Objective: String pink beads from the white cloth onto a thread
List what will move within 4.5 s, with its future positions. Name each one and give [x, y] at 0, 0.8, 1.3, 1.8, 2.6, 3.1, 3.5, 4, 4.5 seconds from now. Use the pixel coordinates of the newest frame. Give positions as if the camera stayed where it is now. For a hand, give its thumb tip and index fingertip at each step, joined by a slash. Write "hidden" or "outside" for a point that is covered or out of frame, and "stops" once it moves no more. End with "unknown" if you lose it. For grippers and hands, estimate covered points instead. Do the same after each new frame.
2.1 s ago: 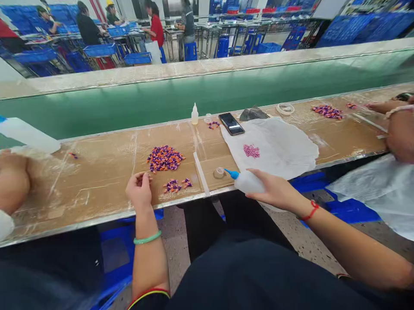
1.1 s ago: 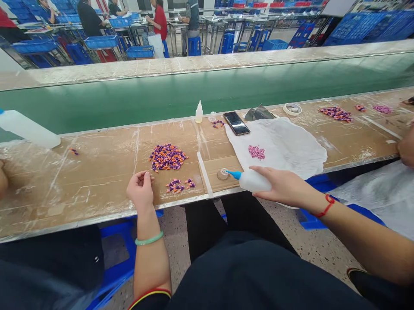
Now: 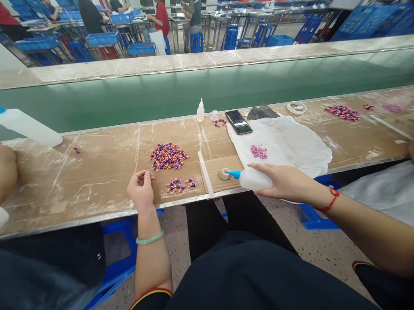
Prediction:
large white glue bottle with blue nozzle: [255, 178] [344, 94] [310, 84] [297, 92] stops
right hand: [257, 189]/[248, 167] [330, 100]/[348, 73] [302, 78]/[314, 75] [297, 91]/[316, 77] [263, 161]/[263, 162] [262, 160]/[263, 163] [267, 157]/[265, 160] [260, 161]/[262, 164] [269, 153]/[269, 157]

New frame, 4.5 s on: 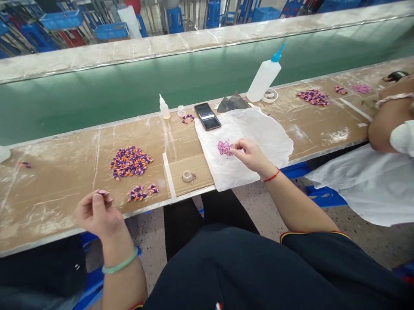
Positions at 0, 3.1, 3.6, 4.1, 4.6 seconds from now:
small purple and orange piece: [105, 195] hidden [196, 209] [196, 209] [188, 208]
left hand: [101, 195]/[98, 196] [199, 217]/[199, 208] [196, 209]/[196, 218] [199, 207]/[197, 214] [193, 210]/[188, 208]
right hand: [232, 150]/[233, 155] [199, 207]/[200, 209] [199, 204]/[201, 208] [201, 205]/[206, 210] [196, 175]/[200, 179]

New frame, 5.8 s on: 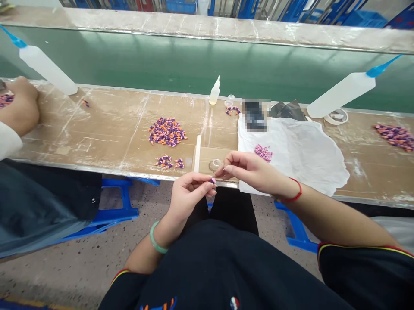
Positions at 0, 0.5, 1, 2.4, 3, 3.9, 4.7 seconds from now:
small purple and orange piece: [212, 181] [222, 190] [228, 194] [217, 185] [173, 166] hidden hidden
small purple and orange piece: hidden hidden hidden hidden hidden [174, 146] [187, 153]
left hand: [215, 184]/[210, 181] [226, 195]/[221, 190] [230, 200]/[227, 193] [221, 190]/[218, 187] [170, 170]/[170, 167] [169, 148]/[172, 148] [189, 155]/[185, 153]
right hand: [222, 169]/[226, 173] [231, 191]/[233, 195] [239, 194]/[238, 201] [255, 170]/[255, 171] [263, 170]/[263, 171] [279, 172]/[277, 173] [278, 169]/[276, 169]

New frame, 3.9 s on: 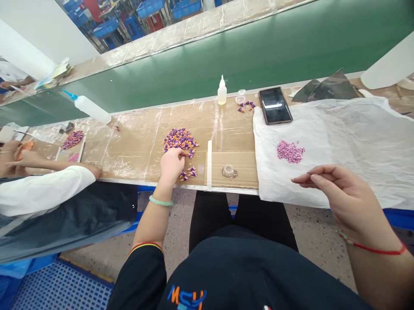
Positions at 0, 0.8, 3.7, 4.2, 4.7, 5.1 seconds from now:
small purple and orange piece: [187, 154] [195, 163] hidden hidden hidden hidden
left hand: [182, 157]/[185, 156] [196, 165]/[194, 163] unknown
right hand: [309, 177]/[309, 177] [314, 169]/[310, 169] unknown

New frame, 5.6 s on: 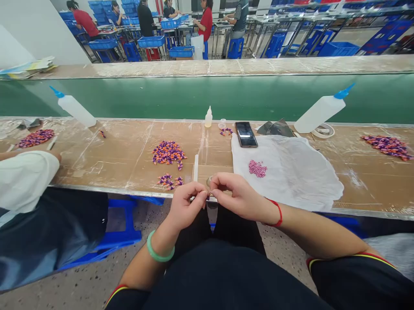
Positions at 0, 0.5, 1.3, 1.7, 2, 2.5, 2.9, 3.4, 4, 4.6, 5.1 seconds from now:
small purple and orange piece: [208, 196] [195, 196] [196, 195] [198, 193] [207, 195] [211, 201] [214, 203] [214, 201] [207, 193] [182, 167] [189, 164]
left hand: [210, 191]/[206, 202] [197, 193]/[194, 196] [199, 196]/[194, 198] [198, 193]/[193, 194] [208, 197]/[204, 196] [212, 206]/[207, 203] [216, 207]/[211, 205] [217, 205]/[211, 204] [205, 193]/[205, 193] [181, 168]/[179, 170] [183, 166]/[182, 164]
right hand: [214, 193]/[217, 199] [222, 179]/[223, 181] [219, 178]/[220, 181] [213, 182]/[217, 184] [211, 195]/[217, 197] [219, 201]/[223, 208] [222, 203]/[224, 210] [222, 202]/[222, 209] [238, 178]/[239, 183] [258, 173]/[256, 180] [278, 173]/[274, 175]

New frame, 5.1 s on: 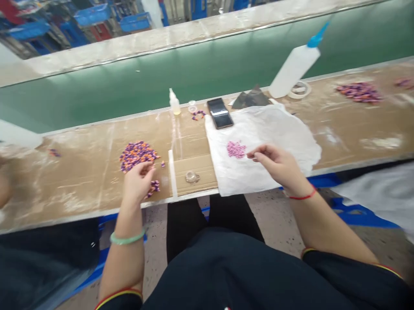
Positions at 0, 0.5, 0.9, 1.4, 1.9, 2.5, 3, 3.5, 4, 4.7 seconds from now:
small purple and orange piece: [153, 165] [171, 185] [180, 195] [199, 202] [203, 209] [193, 212] [188, 210] [186, 185] [189, 188] [193, 193]
left hand: [155, 170]/[155, 167] [174, 186]/[169, 187] [185, 196]/[181, 200] [203, 201]/[199, 203] [209, 204]/[203, 211] [199, 206]/[194, 212] [192, 203]/[189, 209] [189, 184]/[189, 190] [197, 188]/[198, 194] [193, 191]/[194, 200]
right hand: [254, 155]/[252, 157] [246, 160]/[242, 162] [244, 161]/[243, 164] [245, 159]/[244, 162] [213, 155]/[212, 157] [203, 156]/[204, 158] [203, 155]/[204, 159] [193, 174]/[198, 178] [198, 182]/[203, 194] [198, 187]/[203, 196]

